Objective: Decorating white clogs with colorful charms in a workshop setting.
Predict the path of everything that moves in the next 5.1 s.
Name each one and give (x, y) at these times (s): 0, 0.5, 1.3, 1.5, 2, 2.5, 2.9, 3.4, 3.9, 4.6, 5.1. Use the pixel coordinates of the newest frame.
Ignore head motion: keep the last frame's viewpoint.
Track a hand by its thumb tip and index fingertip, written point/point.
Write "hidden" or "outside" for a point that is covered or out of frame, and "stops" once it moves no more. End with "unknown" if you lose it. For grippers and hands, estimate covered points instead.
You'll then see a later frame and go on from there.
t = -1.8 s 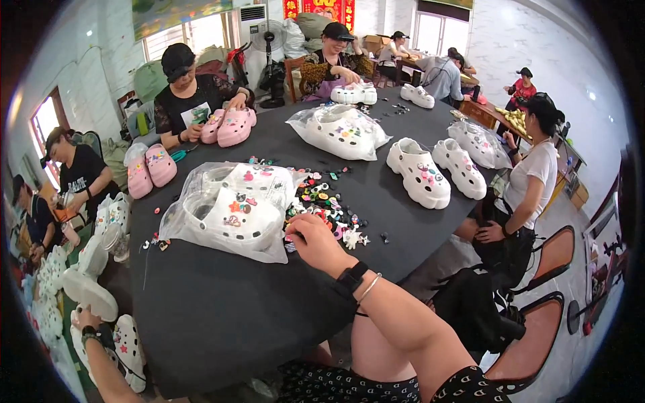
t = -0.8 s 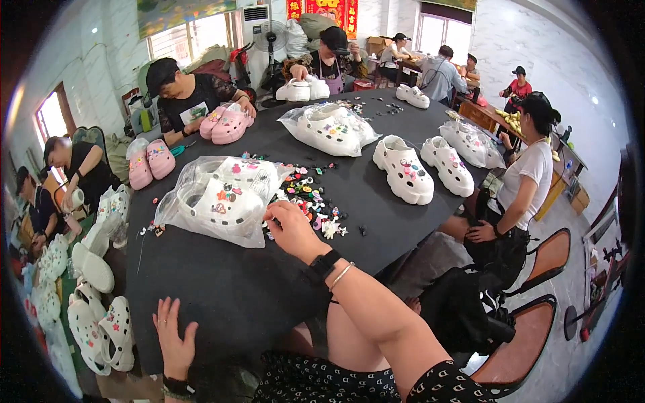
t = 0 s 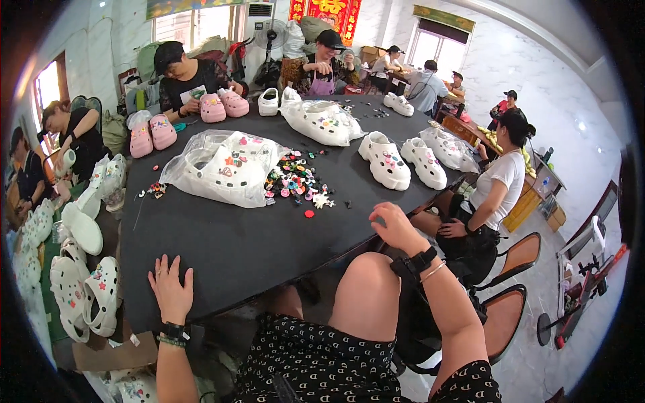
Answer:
white clog with orange star charm: (222, 174) (222, 174) (222, 174) (222, 174) (222, 174) (222, 174) (222, 174) (222, 174) (222, 174) (226, 190) (231, 234)
white clog with pink and blue charms: (236, 147) (236, 147) (236, 147) (236, 147) (236, 147) (236, 147) (236, 147) (236, 147) (236, 147) (227, 159) (213, 198)
clear plastic slipper bag: (222, 166) (222, 166) (222, 166) (222, 166) (222, 166) (222, 166) (222, 166) (222, 166) (222, 166) (230, 180) (220, 229)
left hand: (187, 272)/(175, 259) (189, 274)/(177, 262) (189, 272)/(179, 259) (188, 272)/(178, 261) (186, 275)/(177, 263) (181, 275)/(173, 264) (178, 274)/(171, 264) (175, 280)/(169, 268) (193, 177)/(179, 157) (185, 177)/(180, 179) (163, 253)/(162, 246)
right hand: (375, 223)/(374, 217) (375, 239)/(372, 220) (344, 232)/(346, 207) (331, 225)/(341, 203) (326, 223)/(337, 205) (321, 223)/(331, 206) (320, 224)/(331, 207) (322, 228)/(332, 211) (323, 226)/(332, 208) (325, 226)/(333, 207) (330, 223)/(337, 206)

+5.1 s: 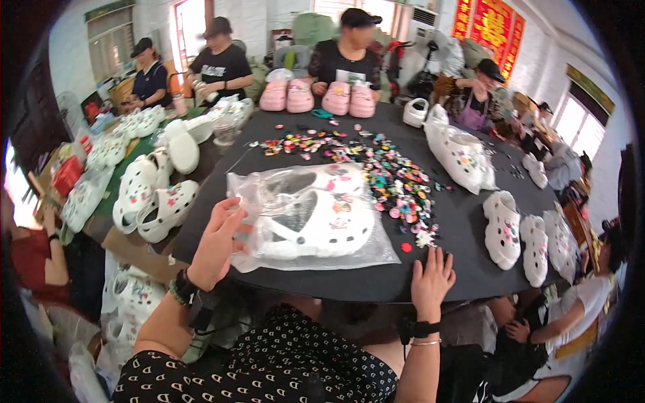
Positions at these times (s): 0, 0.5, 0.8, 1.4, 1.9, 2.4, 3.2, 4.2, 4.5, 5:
white clog with orange star charm: (317, 228) (314, 229) (318, 229) (302, 234) (319, 230) (320, 226) (320, 224) (323, 297) (319, 310) (308, 314)
white clog with pink and blue charms: (314, 185) (300, 188) (288, 192) (265, 199) (295, 186) (322, 182) (320, 180) (336, 246) (334, 247) (329, 250)
clear plastic slipper bag: (307, 219) (298, 221) (288, 222) (269, 231) (292, 218) (307, 222) (309, 214) (315, 254) (338, 267) (348, 283)
left hand: (239, 210)/(243, 202) (245, 216)/(258, 226) (252, 204)/(259, 213) (233, 209)/(245, 202) (260, 225)/(272, 209) (277, 227)/(285, 200) (284, 207)/(290, 185) (286, 285)/(296, 278) (274, 290)/(286, 277) (268, 298)/(282, 282)
right hand: (418, 264)/(434, 250) (420, 263)/(434, 249) (428, 262)/(440, 248) (426, 259)/(441, 245) (428, 265)/(440, 251) (413, 264)/(431, 250) (411, 263)/(431, 251) (403, 294)/(403, 292) (440, 303)/(441, 300) (454, 308)/(453, 309)

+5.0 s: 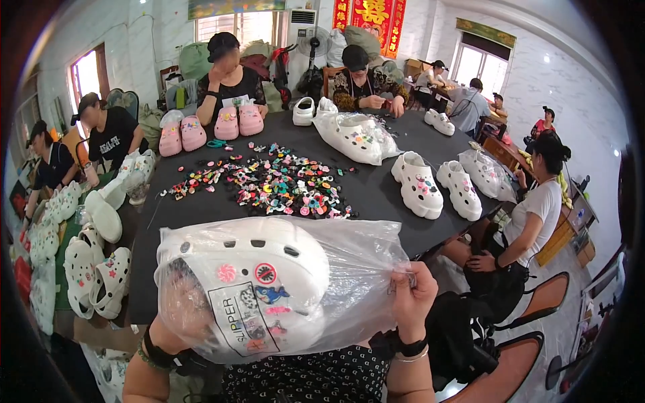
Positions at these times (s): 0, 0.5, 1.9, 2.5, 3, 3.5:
white clog with orange star charm: (260, 327) (263, 323) (262, 359) (243, 356) (220, 262) (195, 257)
white clog with pink and blue charms: (248, 264) (247, 254) (261, 285) (237, 287) (197, 213) (186, 220)
clear plastic slipper bag: (280, 287) (261, 281) (284, 310) (343, 297) (413, 245) (376, 254)
left hand: (220, 326)/(224, 308) (214, 313)/(217, 294) (219, 335)/(224, 313) (190, 335)/(189, 326) (186, 250)/(182, 243) (213, 287)/(210, 273)
right hand: (390, 272)/(390, 273) (334, 341)/(345, 281) (370, 308)/(374, 284) (392, 288)/(397, 276) (456, 284)/(464, 273) (442, 283)/(453, 273)

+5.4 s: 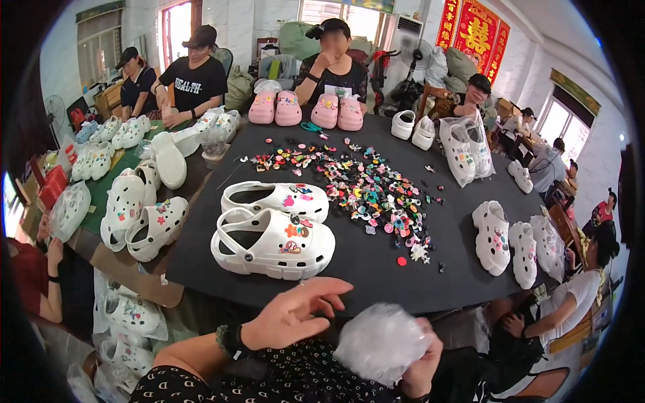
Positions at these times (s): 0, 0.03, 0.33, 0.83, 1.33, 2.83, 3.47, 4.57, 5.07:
clear plastic slipper bag: (381, 343) (389, 335) (376, 325) (354, 339) (348, 345) (305, 266) (260, 193) (261, 186) (269, 185)
left hand: (332, 333)/(348, 300) (328, 326)/(341, 286) (353, 375)/(371, 317) (341, 359)/(353, 323) (336, 355)/(356, 332) (289, 284)/(285, 255) (249, 195)/(249, 193) (258, 197)/(257, 193) (267, 182)/(274, 165)
right hand: (387, 347)/(398, 340) (395, 339)/(407, 334) (376, 341)/(389, 341) (348, 362)/(348, 346) (358, 352)/(369, 338) (345, 340)/(362, 314) (400, 289)/(401, 278) (399, 293)/(401, 279) (397, 294)/(400, 279)

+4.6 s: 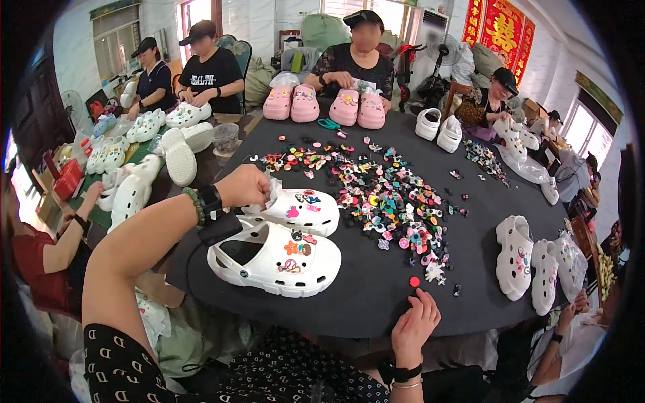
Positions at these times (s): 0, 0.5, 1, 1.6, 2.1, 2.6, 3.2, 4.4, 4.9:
left hand: (264, 203)/(263, 198) (274, 187)/(282, 169) (265, 204)/(265, 201) (267, 217)/(282, 204) (257, 221)/(254, 210) (279, 250)/(263, 252) (289, 267)/(272, 268) (288, 254)/(265, 253) (287, 248)/(289, 243)
right hand: (409, 314)/(412, 299) (406, 314)/(411, 299) (408, 314)/(412, 300) (409, 311)/(413, 297) (406, 311)/(411, 297) (408, 312)/(413, 298) (418, 317)/(419, 304) (410, 309)/(416, 297) (416, 274)/(426, 260)

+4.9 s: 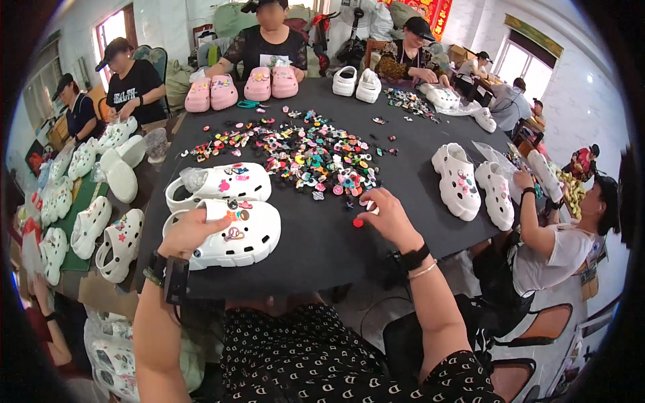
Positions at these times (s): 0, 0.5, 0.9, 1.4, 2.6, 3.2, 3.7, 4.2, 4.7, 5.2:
white clog with orange star charm: (228, 233) (230, 233) (231, 233) (231, 234) (228, 240) (223, 240) (226, 246) (229, 241) (234, 233) (234, 233)
small shoe charm: hidden hidden hidden (341, 206) (249, 245) hidden hidden hidden (251, 228) (251, 228)
left hand: (229, 222)/(232, 218) (230, 222)/(234, 219) (233, 229)/(237, 221) (239, 236)/(237, 218) (237, 245)/(244, 229) (237, 246)/(243, 229) (238, 252)/(238, 228) (238, 248)/(231, 229) (210, 238)/(199, 219) (204, 232)/(198, 210)
right hand: (360, 216)/(365, 201) (351, 212)/(356, 203) (349, 211)/(354, 204) (340, 211)/(339, 206) (254, 243)/(251, 237) (254, 235)/(243, 213) (258, 240)/(239, 199) (260, 247)/(257, 206) (306, 181)/(329, 126) (331, 232)/(330, 218)

